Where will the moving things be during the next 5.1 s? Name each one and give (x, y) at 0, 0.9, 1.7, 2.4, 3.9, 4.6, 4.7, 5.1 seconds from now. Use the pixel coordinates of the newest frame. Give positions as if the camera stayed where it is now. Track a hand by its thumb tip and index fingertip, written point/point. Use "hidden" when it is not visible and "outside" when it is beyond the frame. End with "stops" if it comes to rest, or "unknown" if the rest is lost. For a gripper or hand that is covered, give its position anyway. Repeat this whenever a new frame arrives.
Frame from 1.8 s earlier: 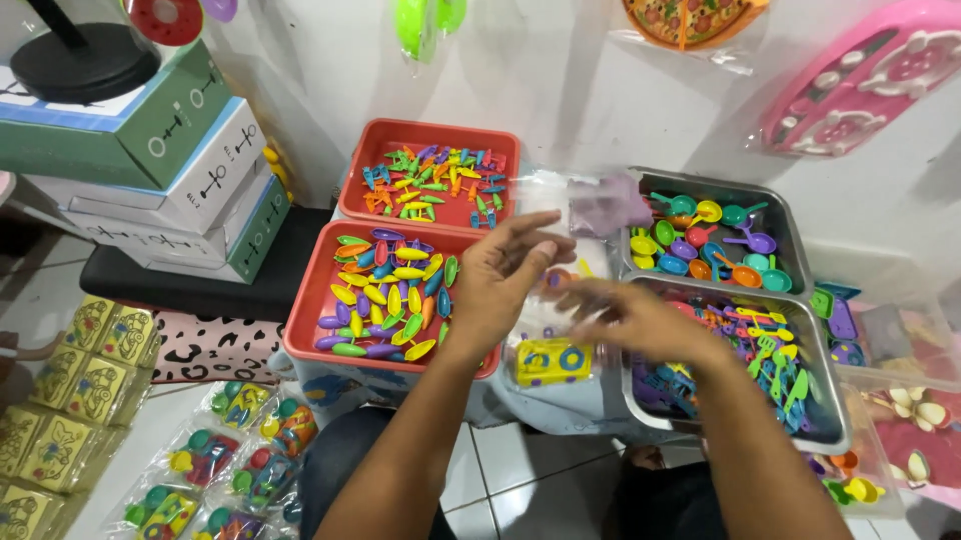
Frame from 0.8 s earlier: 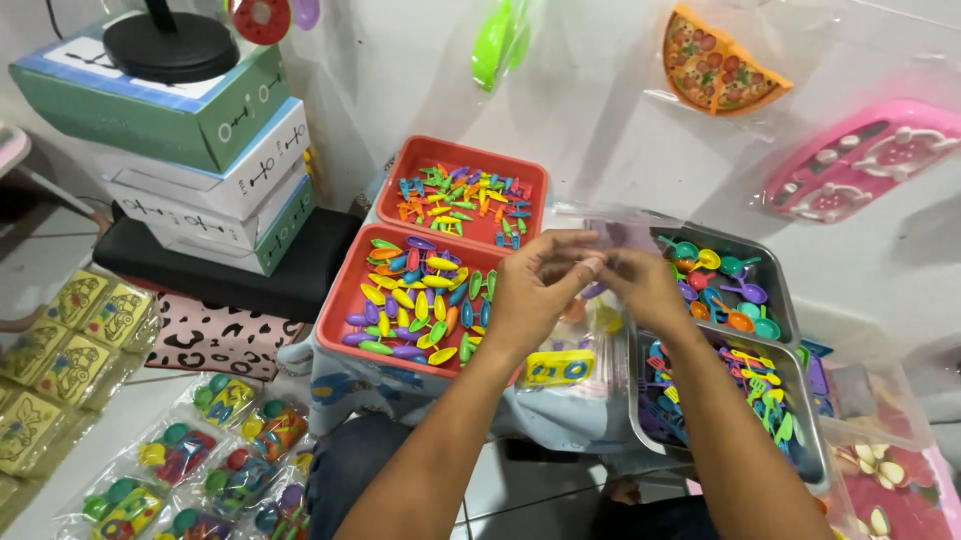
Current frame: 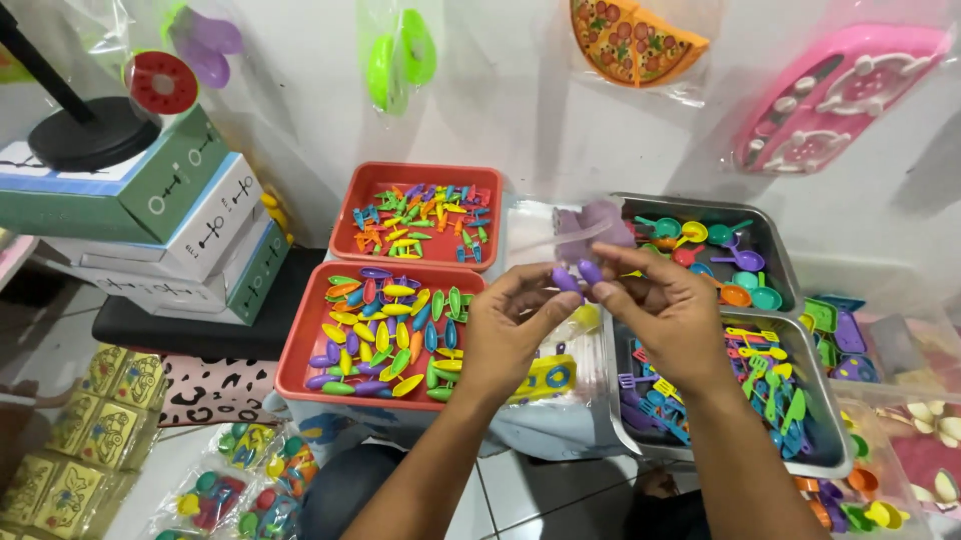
clear plastic bag: (556, 315) (563, 338) (561, 340) (564, 311) (629, 231) (630, 221) (633, 212) (622, 213)
yellow toy stove: (544, 380) (547, 381) (547, 382) (545, 380) (575, 341) (574, 335) stops
purple two-lobed toy piece: (577, 276) (627, 285) (603, 294) (584, 328) (609, 314) (600, 308) (603, 313) (593, 313)
left hand: (574, 303)/(564, 272) (582, 319)/(584, 301) (579, 315)/(583, 290) (569, 310)/(562, 255) (583, 348)/(579, 330) (586, 342)/(581, 316) (583, 340)/(579, 313) (581, 328)/(578, 303)
right hand: (597, 290)/(599, 247) (642, 302)/(659, 279) (617, 311)/(621, 289) (565, 361)/(561, 353) (639, 301)/(628, 282) (625, 294)/(627, 282) (645, 270)/(639, 268) (624, 285)/(617, 272)

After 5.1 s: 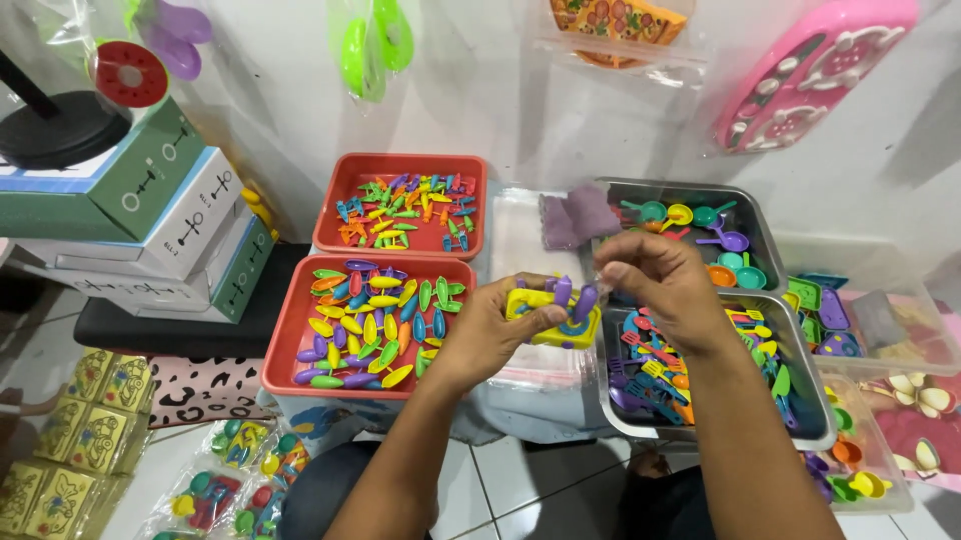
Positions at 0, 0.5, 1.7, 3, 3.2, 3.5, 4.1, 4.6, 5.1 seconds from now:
clear plastic bag: (601, 195) (582, 200) (524, 241) (519, 282) (523, 282) (542, 289) (544, 342) (538, 345) (530, 352)
yellow toy stove: (554, 318) (550, 312) (541, 327) (512, 348) (510, 348) (529, 344) (539, 416) (529, 407) (526, 412)
purple two-lobed toy piece: (574, 297) (568, 298) (557, 326) (526, 343) (522, 347) (529, 351) (554, 420) (543, 413) (540, 417)
orange toy pot: hidden hidden hidden hidden (571, 262) (641, 307) (604, 281) (586, 248) (562, 277)
left hand: (561, 313)/(559, 288) (552, 300)/(555, 286) (523, 270)/(539, 255) (520, 258)/(527, 237) (525, 260)/(531, 238) (560, 303)/(567, 279) (545, 283)/(559, 267) (563, 298)/(564, 274) (560, 298)/(566, 278)
right hand: (605, 268)/(598, 255) (584, 283)/(570, 260) (562, 311)/(551, 277) (543, 294)/(546, 273) (585, 260)/(591, 246) (648, 300)/(624, 283) (613, 275)/(605, 256) (599, 251)/(609, 229) (570, 280)/(569, 259)

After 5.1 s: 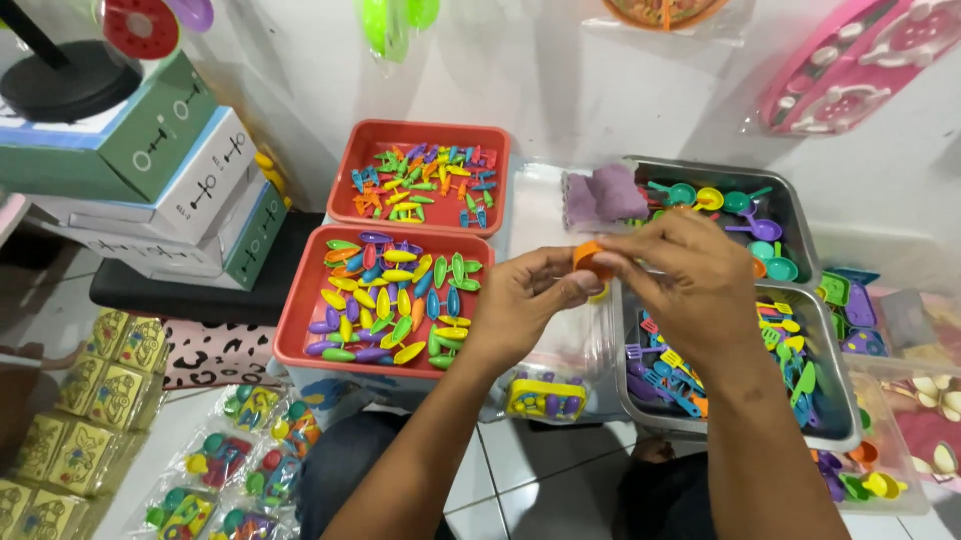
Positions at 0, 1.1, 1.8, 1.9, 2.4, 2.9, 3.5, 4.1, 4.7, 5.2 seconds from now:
clear plastic bag: (553, 337) (547, 314) (514, 185) (526, 185) (553, 244) (559, 264) (642, 263) (616, 270) (598, 244) (591, 210)
yellow toy stove: (545, 399) (547, 387) (567, 282) (556, 265) (569, 283) (565, 294) (586, 324) (590, 322) (580, 311) (576, 302)
purple two-lobed toy piece: (560, 405) (563, 392) (572, 283) (559, 271) (567, 291) hidden hidden (594, 330) (592, 317) (593, 308)
orange toy pot: (592, 260) (549, 366) (521, 256) (515, 251) (530, 266) (538, 278) (569, 312) (564, 295) stops
yellow toy frying pan: (598, 294) (598, 294) (598, 294) (598, 294) (595, 294) (684, 208) (764, 197) (606, 278) stops
left hand: (587, 282)/(594, 261) (548, 264)/(544, 186) (572, 272)/(561, 242) (563, 267)/(544, 232) (569, 290)/(557, 249) (568, 310)/(563, 271) (590, 342)/(589, 304) (594, 323)/(588, 286) (589, 305)/(585, 260) (538, 238)/(559, 235)
right hand: (600, 263)/(601, 240) (574, 311)/(566, 298) (627, 251)/(621, 207) (619, 254)/(626, 213) (597, 269)/(602, 266) (708, 197)/(714, 178) (801, 217)/(847, 198) (734, 217)/(827, 133) (628, 249)/(619, 243) (631, 251)/(622, 240)

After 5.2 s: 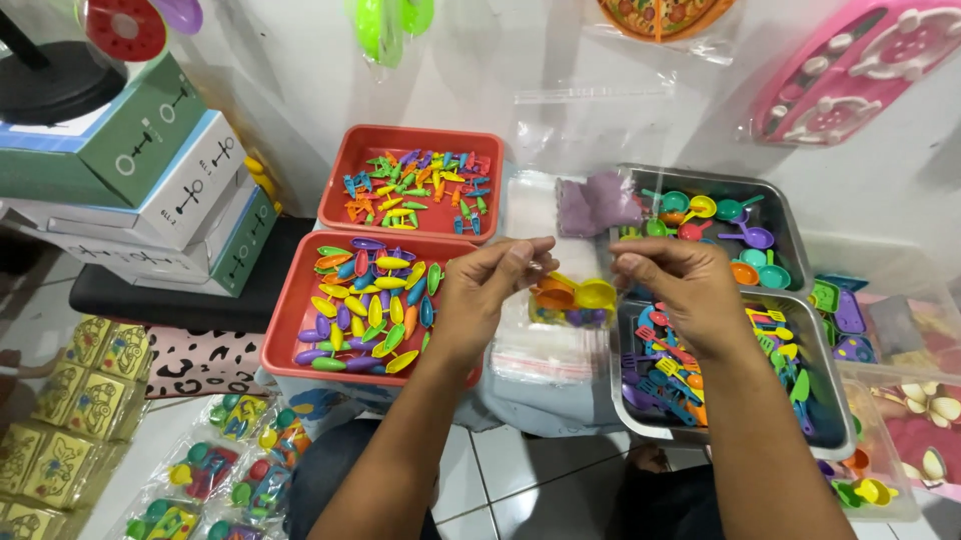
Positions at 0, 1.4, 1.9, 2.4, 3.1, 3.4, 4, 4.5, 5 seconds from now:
clear plastic bag: (583, 218) (582, 274) (597, 242) (551, 219) (556, 255) (566, 268) (568, 230) (560, 256) (562, 244)
yellow toy stove: (568, 310) (579, 318) (618, 295) (578, 270) (563, 303) (579, 310) (558, 298) (569, 301) (572, 290)
purple two-lobed toy piece: (584, 316) (597, 322) (625, 299) (590, 266) (586, 291) (601, 296) (590, 291) (584, 287) (591, 279)
orange toy pot: (556, 297) (557, 297) (568, 266) (529, 236) (531, 253) (543, 263) (551, 263) (545, 250) (534, 245)
yellow toy frying pan: (595, 294) (604, 297) (619, 259) (579, 222) (575, 248) (584, 255) (586, 245) (587, 239) (589, 237)
left hand: (529, 246)/(550, 243) (553, 262)/(538, 211) (600, 307)/(602, 276) (569, 282)/(563, 235) (470, 235)/(557, 216) (474, 248)/(573, 228) (512, 256)/(594, 241) (542, 253)/(567, 238) (579, 306)/(562, 281)
right hand: (623, 259)/(614, 247) (631, 260)/(641, 247) (760, 205)/(713, 175) (680, 237)/(648, 203) (588, 300)/(603, 210) (555, 326)/(603, 204) (537, 311)/(537, 220) (605, 268)/(594, 240) (623, 275)/(622, 234)

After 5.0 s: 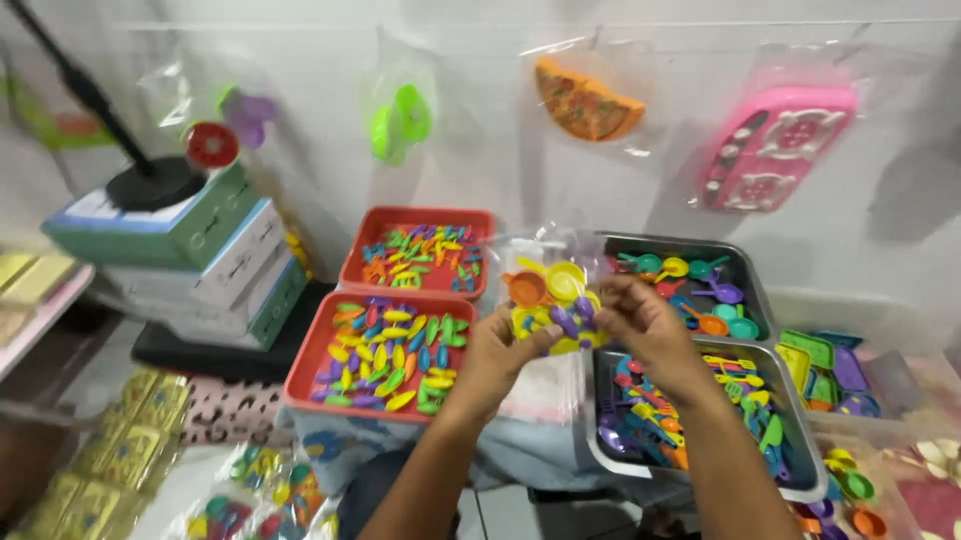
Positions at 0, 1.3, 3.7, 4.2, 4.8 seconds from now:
clear plastic bag: (548, 288) (483, 248) hidden hidden hidden
yellow toy stove: (557, 326) (489, 258) hidden hidden hidden
purple two-lobed toy piece: (572, 316) (490, 255) hidden hidden hidden
orange toy pot: (526, 288) (466, 240) hidden hidden hidden
yellow toy frying pan: (565, 280) (483, 237) hidden hidden hidden
orange toy stove: hidden hidden hidden (543, 144) (553, 199)
left hand: (559, 335)/(547, 317) (479, 264)/(471, 263) unknown
right hand: (600, 314)/(600, 281) (643, 373)/(663, 347) (574, 123)/(590, 115) (633, 91)/(636, 81) (558, 203)/(554, 188)

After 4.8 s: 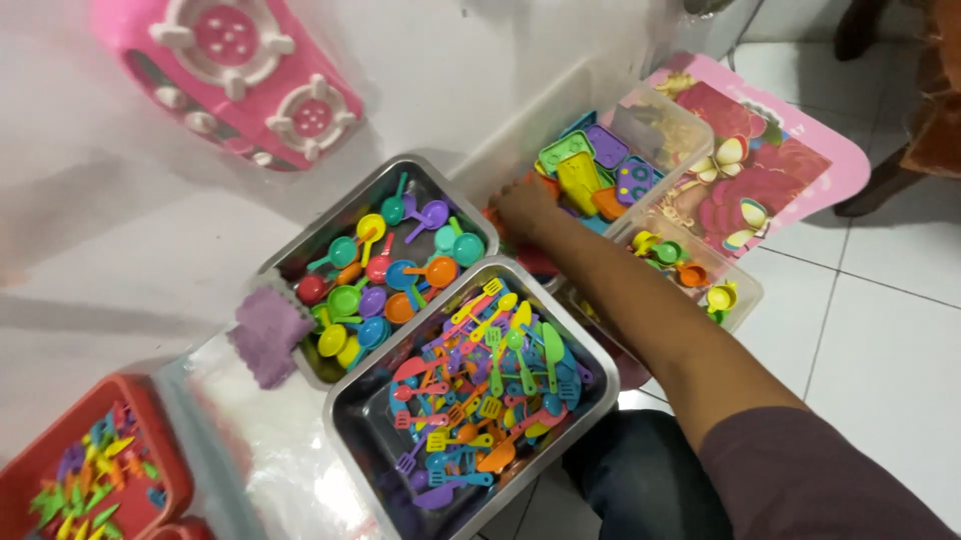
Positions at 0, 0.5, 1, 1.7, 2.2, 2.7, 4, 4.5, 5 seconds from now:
orange toy stove: (497, 218) (579, 290) (468, 369) (517, 388) (550, 412) (557, 412) (576, 430) (551, 402) (516, 383)
purple cloth: (269, 333) (269, 333) (530, 337) (566, 385) (605, 455) (589, 464) (565, 484) (587, 457) (546, 386)
left hand: outside/(370, 459) (495, 520)/(456, 372) (476, 346)/(460, 317) (495, 355)/(516, 326) (540, 385)/(565, 378) (567, 432)/(554, 405) (554, 460)/(554, 433) (556, 419)/(539, 409) (495, 352)/(494, 325)
right hand: (501, 224)/(497, 206) (576, 298)/(607, 235) (563, 362)/(539, 329) (593, 384)/(599, 361) (640, 392)/(629, 358) (580, 422)/(587, 393) (594, 445)/(606, 409) (618, 392)/(620, 355) (598, 387)/(615, 363)

